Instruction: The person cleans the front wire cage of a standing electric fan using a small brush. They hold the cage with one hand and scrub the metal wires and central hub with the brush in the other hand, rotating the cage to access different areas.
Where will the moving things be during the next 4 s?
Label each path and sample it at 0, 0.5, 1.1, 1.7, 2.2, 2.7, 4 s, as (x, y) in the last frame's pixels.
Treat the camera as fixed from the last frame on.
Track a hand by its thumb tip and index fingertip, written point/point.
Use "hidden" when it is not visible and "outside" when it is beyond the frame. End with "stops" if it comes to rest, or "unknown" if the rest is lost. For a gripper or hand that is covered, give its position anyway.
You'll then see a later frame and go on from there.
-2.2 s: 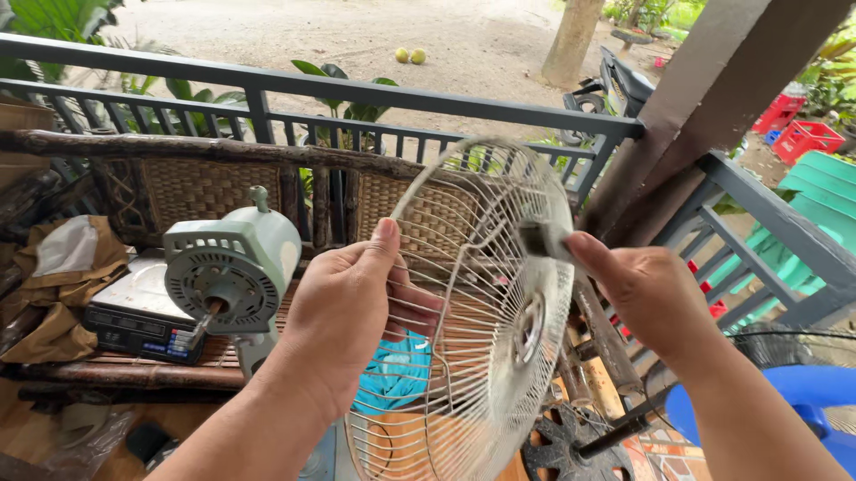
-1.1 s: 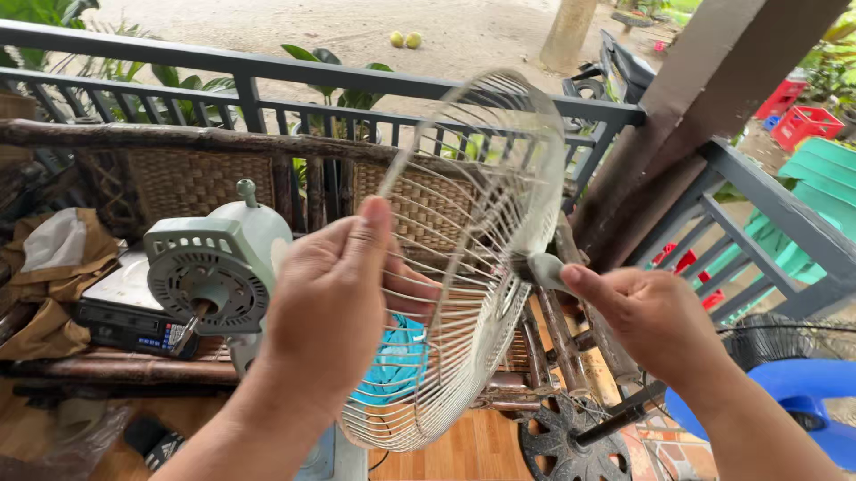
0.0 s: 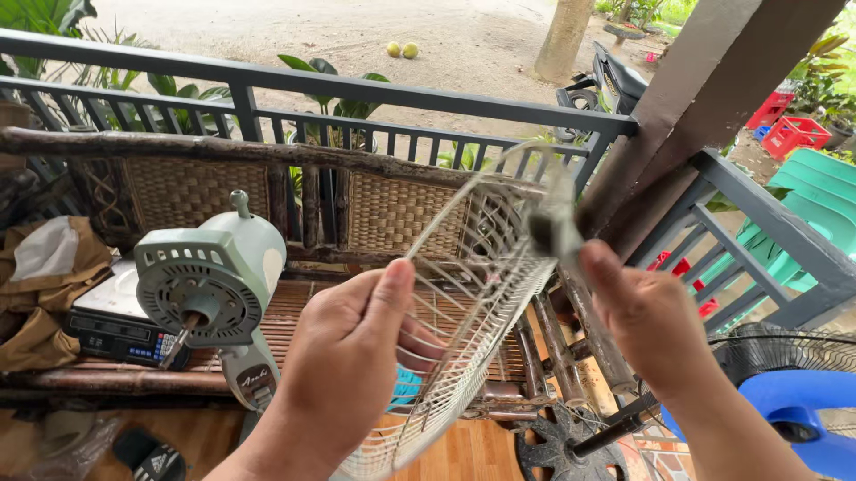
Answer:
white wire fan cage: (461, 307) (457, 265) (455, 292) (439, 237) (434, 243) (443, 205) (463, 210)
small grey cleaning brush: (564, 240) (544, 257) (554, 275) (592, 239) (619, 257) (679, 277) (674, 310)
left hand: (400, 264)/(416, 319) (318, 219)/(355, 274) (334, 222)/(369, 276) (279, 172)/(322, 225) (232, 195)/(276, 234) (135, 194)/(179, 256) (196, 231)/(241, 250)
right hand: (580, 261)/(616, 331) (567, 256)/(584, 327) (572, 267)/(605, 334) (611, 248)/(642, 320) (622, 275)/(623, 311) (689, 257)/(642, 281) (687, 278)/(650, 311)

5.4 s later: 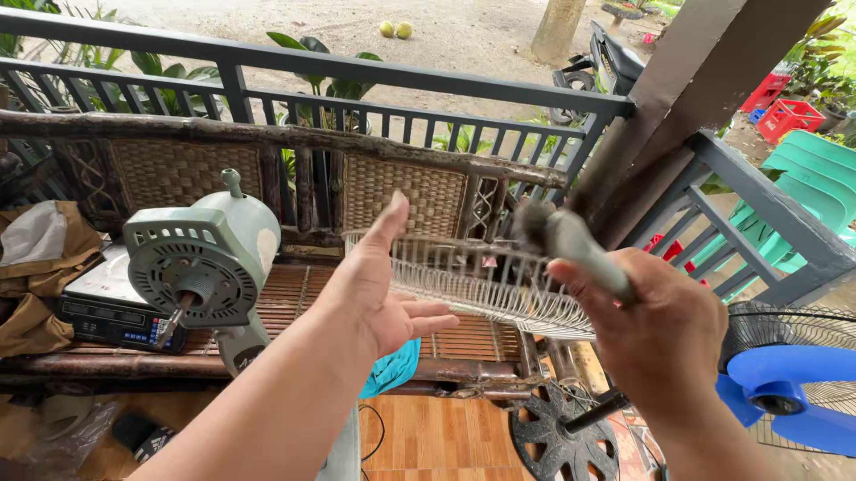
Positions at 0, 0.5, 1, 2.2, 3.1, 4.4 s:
white wire fan cage: (479, 283) (461, 245) (464, 259) (437, 250) (224, 308) (253, 276)
small grey cleaning brush: (578, 249) (441, 254) (550, 209) (570, 230) (497, 257) (518, 297)
left hand: (399, 199)/(377, 245) (360, 236)/(375, 234) (331, 229)/(344, 231) (292, 216)/(312, 175) outside (19, 334)/(76, 356)
right hand: (558, 270)/(593, 284) (462, 283)/(461, 305) (550, 237)/(549, 257) (538, 252)/(528, 257) (478, 249)/(449, 254) (499, 290)/(471, 275)

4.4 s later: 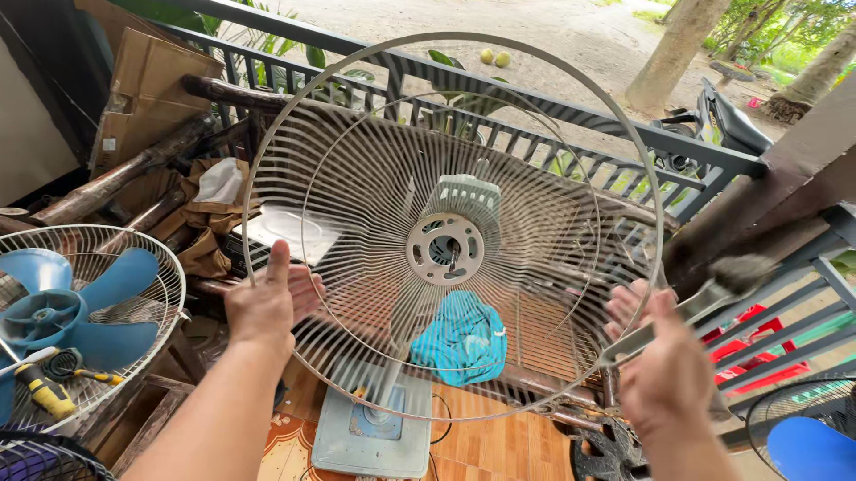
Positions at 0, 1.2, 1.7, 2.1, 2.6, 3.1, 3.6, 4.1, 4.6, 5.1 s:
white wire fan cage: (451, 238) (470, 233) (470, 232) (477, 236) (476, 237) (472, 229) (482, 229) (580, 242) (630, 246) (601, 230)
small grey cleaning brush: (689, 307) (702, 254) (710, 266) (699, 287) (703, 286) (640, 239) (506, 259) (602, 279) (660, 282) (638, 293)
pale green standing fan motor head: (459, 220) (459, 220) (459, 220) (459, 220) (459, 220) (459, 220) (468, 221) (563, 236) (620, 239) (610, 229)
left hand: (282, 243)/(299, 271) (358, 306)/(362, 329) (359, 311)/(356, 324) (348, 289)/(344, 305) (354, 281)/(342, 297) (352, 279)/(338, 297) (356, 285)/(348, 305) (441, 295)/(428, 323) (487, 297)/(485, 323) (476, 287)/(466, 312)
right hand: (673, 296)/(633, 279) (678, 248)/(655, 240) (691, 256)/(654, 247) (684, 278)/(653, 273) (684, 275)/(654, 276) (584, 265)/(569, 267) (471, 264)/(466, 274) (568, 280)/(560, 290) (625, 278)/(610, 286) (617, 275)/(594, 290)

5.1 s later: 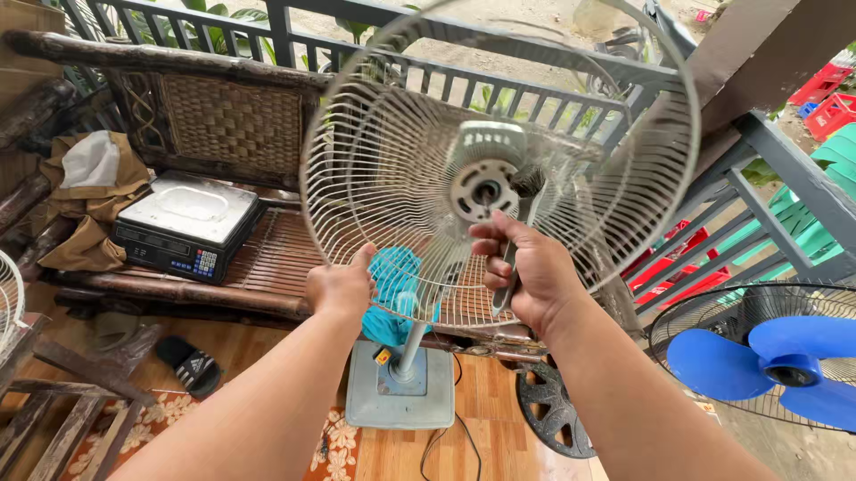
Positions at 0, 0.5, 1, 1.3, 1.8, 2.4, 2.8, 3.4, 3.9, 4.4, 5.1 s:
small grey cleaning brush: (522, 230) (542, 216) (536, 219) (544, 213) (558, 207) (558, 216) (550, 226) (545, 223) (537, 218) (563, 227) (528, 215)
left hand: (373, 243)/(365, 271) (374, 227)/(366, 253) (370, 221)/(362, 242) (361, 143)/(363, 142) (356, 123)/(364, 135) (381, 97)/(374, 113) (372, 103)/(371, 114) (357, 121)/(361, 129) (351, 144)/(356, 153) (366, 160)/(368, 179) (364, 154)/(364, 177)
right hand: (500, 214)/(481, 232) (540, 221)/(527, 226) (539, 193)/(530, 198) (537, 193)/(522, 198) (557, 187)/(539, 178) (556, 198)/(540, 190) (545, 210)/(534, 207) (541, 210)/(532, 208) (531, 208)/(517, 195) (556, 222)/(553, 217) (527, 241)/(541, 223)

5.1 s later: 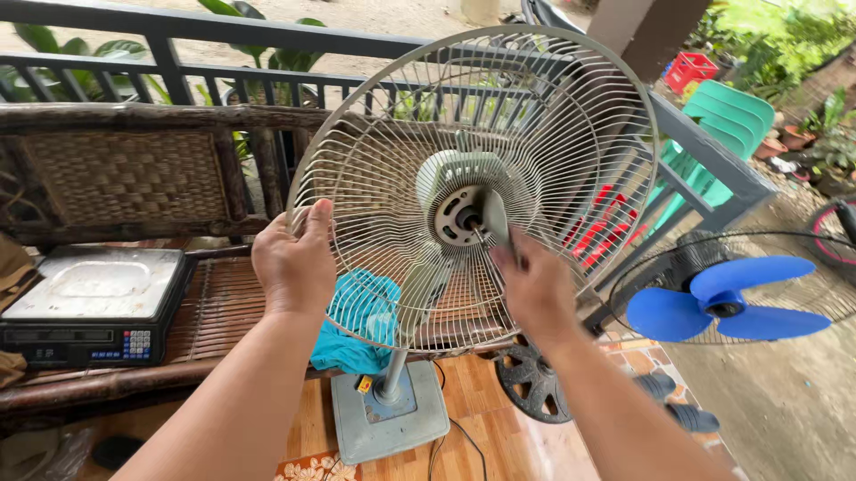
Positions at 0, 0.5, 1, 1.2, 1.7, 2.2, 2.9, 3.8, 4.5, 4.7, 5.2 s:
white wire fan cage: (471, 196) (472, 200) (485, 203) (492, 210) (517, 219) (588, 252) (444, 235) (515, 202) stops
small grey cleaning brush: (498, 227) (523, 145) (585, 137) (580, 130) (568, 151) (360, 261) (281, 279) outside outside outside outside
left hand: (324, 200)/(327, 224) (323, 205)/(327, 222) (321, 202)/(324, 217) (323, 205)/(324, 219) (327, 209)/(327, 226) (311, 253)/(285, 243) (318, 294)/(316, 277) outside outside outside outside
right hand: (504, 252)/(510, 231) (514, 167)/(506, 166) (574, 168)/(576, 163) (570, 159)/(573, 150) (559, 174)/(564, 170) (379, 300)/(372, 277) (289, 318)/(295, 305) outside outside outside outside

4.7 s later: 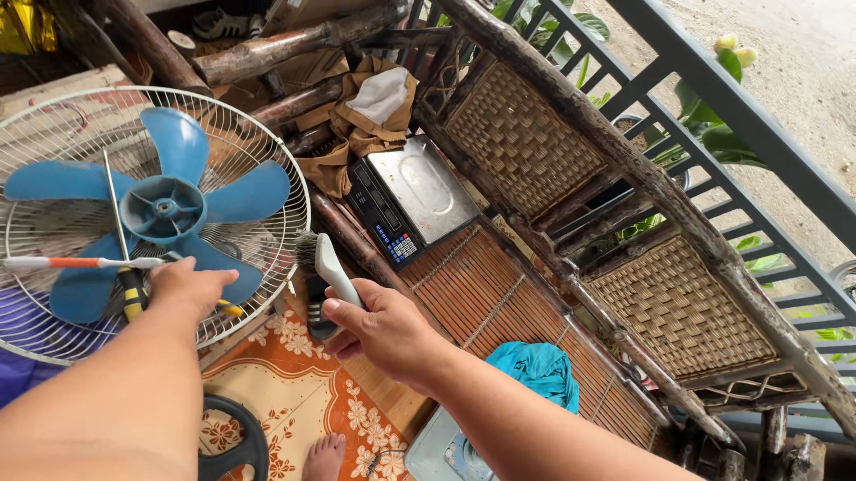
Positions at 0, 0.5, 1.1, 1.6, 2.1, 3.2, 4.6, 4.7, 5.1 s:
small grey cleaning brush: (333, 271) (432, 266) outside outside outside outside outside outside outside
round grey plastic lock nut: (171, 262) (320, 196) (481, 422) outside outside outside outside outside outside
left hand: (237, 271)/(190, 260) (315, 189)/(305, 188) (631, 388)/(630, 397) outside outside outside outside outside outside
right hand: (328, 301)/(324, 300) (418, 302)/(410, 294) outside outside outside outside outside outside outside

